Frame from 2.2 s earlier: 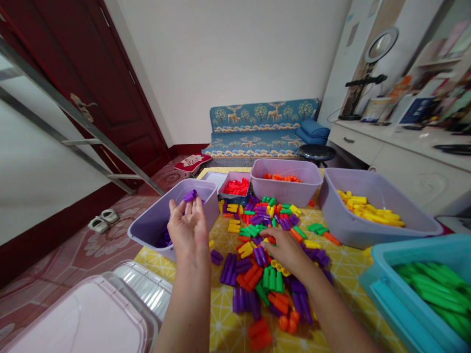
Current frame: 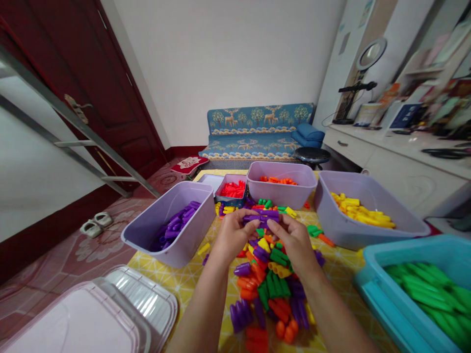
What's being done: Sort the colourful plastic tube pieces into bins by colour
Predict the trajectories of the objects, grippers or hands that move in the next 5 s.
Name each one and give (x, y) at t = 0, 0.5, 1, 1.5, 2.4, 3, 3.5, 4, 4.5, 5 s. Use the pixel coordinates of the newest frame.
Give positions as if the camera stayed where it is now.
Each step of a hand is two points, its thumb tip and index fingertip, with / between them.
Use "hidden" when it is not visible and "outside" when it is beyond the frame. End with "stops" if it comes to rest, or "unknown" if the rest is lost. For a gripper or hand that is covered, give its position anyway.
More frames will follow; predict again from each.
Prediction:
purple tube piece: (269, 217) (282, 210) (285, 210) (282, 226) hidden hidden hidden hidden hidden hidden
green tube piece: hidden hidden hidden hidden (263, 226) (300, 203) outside hidden hidden hidden
green tube piece: hidden hidden hidden hidden hidden hidden hidden (241, 222) (262, 226) (360, 199)
left hand: (262, 221)/(258, 217) (254, 226)/(256, 217) (182, 206)/(180, 198) (249, 222)/(250, 215) (264, 232)/(263, 237) (252, 213)/(247, 227) (249, 212)/(244, 225) (231, 202)/(248, 208) (255, 205)/(269, 203) (283, 241)/(281, 224)
right hand: (272, 219)/(269, 218) (281, 215)/(279, 218) (283, 213)/(282, 217) (277, 231)/(277, 226) (266, 230)/(265, 225) (297, 211)/(298, 212) outside/(457, 226) (363, 203)/(355, 202) (258, 235)/(256, 226) (358, 206)/(352, 209)

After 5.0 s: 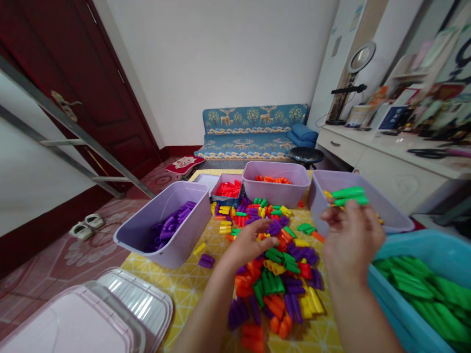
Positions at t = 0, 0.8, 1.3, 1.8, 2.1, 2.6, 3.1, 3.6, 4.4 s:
green tube piece: hidden (286, 261) (257, 235) (257, 236) (259, 227) hidden hidden hidden hidden
orange tube piece: hidden hidden hidden hidden hidden (270, 226) (273, 208) (278, 243) hidden
left hand: (277, 239)/(275, 223) (291, 271)/(289, 257) (261, 240)/(260, 230) (265, 247)/(262, 227) (271, 233)/(264, 213) (267, 226)/(265, 218) (257, 233)/(256, 227) (245, 238)/(238, 233) (259, 250)/(262, 221)

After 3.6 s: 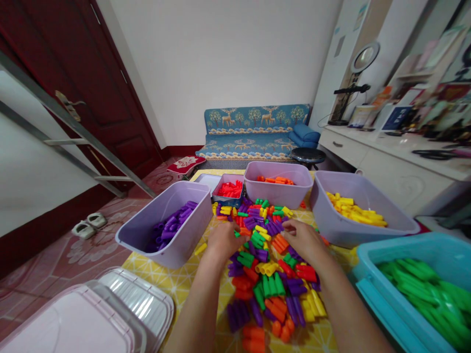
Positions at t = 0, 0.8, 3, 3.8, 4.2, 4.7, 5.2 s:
green tube piece: hidden (261, 235) (418, 220) hidden hidden hidden hidden
purple tube piece: hidden hidden hidden hidden hidden (261, 233) (252, 223)
left hand: (247, 239)/(240, 233) (261, 251)/(264, 222) (262, 222)/(263, 219) (256, 233)/(254, 218) (258, 241)/(265, 222) (260, 241)/(265, 223) (261, 225)/(254, 221)
right hand: (284, 232)/(281, 227) (273, 243)/(264, 223) (412, 221)/(387, 205) (279, 235)/(277, 218) (276, 242)/(263, 221) (270, 241)/(265, 235) (265, 233)/(263, 229)

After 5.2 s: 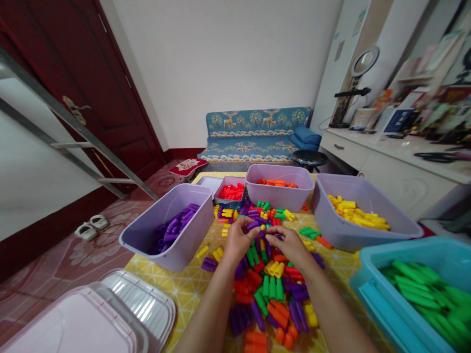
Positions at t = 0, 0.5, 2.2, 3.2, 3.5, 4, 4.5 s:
purple tube piece: (254, 226) (187, 205) hidden hidden hidden hidden hidden
left hand: (263, 228)/(255, 224) (190, 208)/(192, 198) (264, 248)/(265, 221) (259, 233)/(255, 234) (248, 240)/(257, 232) (256, 237)/(259, 231) (259, 234)/(262, 229)

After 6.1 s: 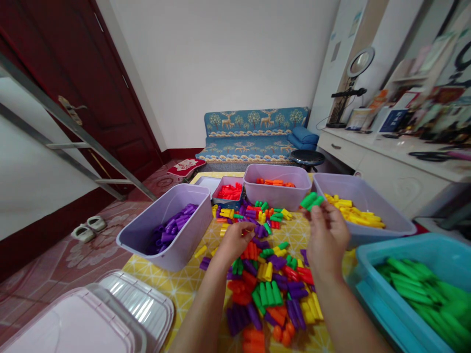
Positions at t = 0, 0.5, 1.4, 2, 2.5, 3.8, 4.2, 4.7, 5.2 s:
purple tube piece: hidden hidden hidden (267, 228) (194, 200) hidden hidden hidden hidden
left hand: (252, 235)/(257, 229) (252, 235)/(257, 228) (264, 249)/(263, 221) (270, 235)/(269, 222) (196, 206)/(192, 204) (261, 227)/(259, 223) (259, 233)/(257, 218) (254, 241)/(263, 225) (254, 239)/(256, 232)
right hand: (317, 208)/(317, 201) (466, 244)/(435, 204) (270, 243)/(264, 221) (268, 226)/(267, 222) (273, 220)/(271, 218) (271, 223)/(268, 224) (271, 231)/(271, 237) (265, 240)/(261, 231) (266, 243)/(261, 234)

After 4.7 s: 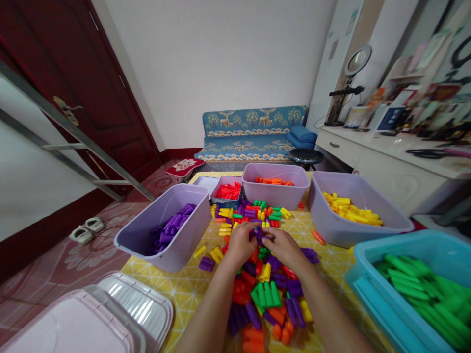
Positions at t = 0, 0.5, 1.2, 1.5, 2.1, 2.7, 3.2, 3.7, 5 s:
purple tube piece: (258, 233) (251, 234) (184, 200) (177, 209) hidden hidden hidden hidden hidden
left hand: (253, 240)/(262, 224) (253, 238)/(255, 231) (191, 206)/(192, 200) (182, 208)/(186, 203) (245, 227)/(245, 221) (257, 235)/(259, 222) (261, 225)/(259, 209) (253, 221)/(255, 217) (261, 234)/(261, 220)
right hand: (264, 239)/(260, 230) (265, 242)/(260, 233) (262, 241)/(259, 236) (262, 241)/(260, 236) (264, 242)/(261, 236) (261, 239)/(260, 229) (262, 234)/(257, 223) (285, 211)/(288, 197) (264, 231)/(260, 221)

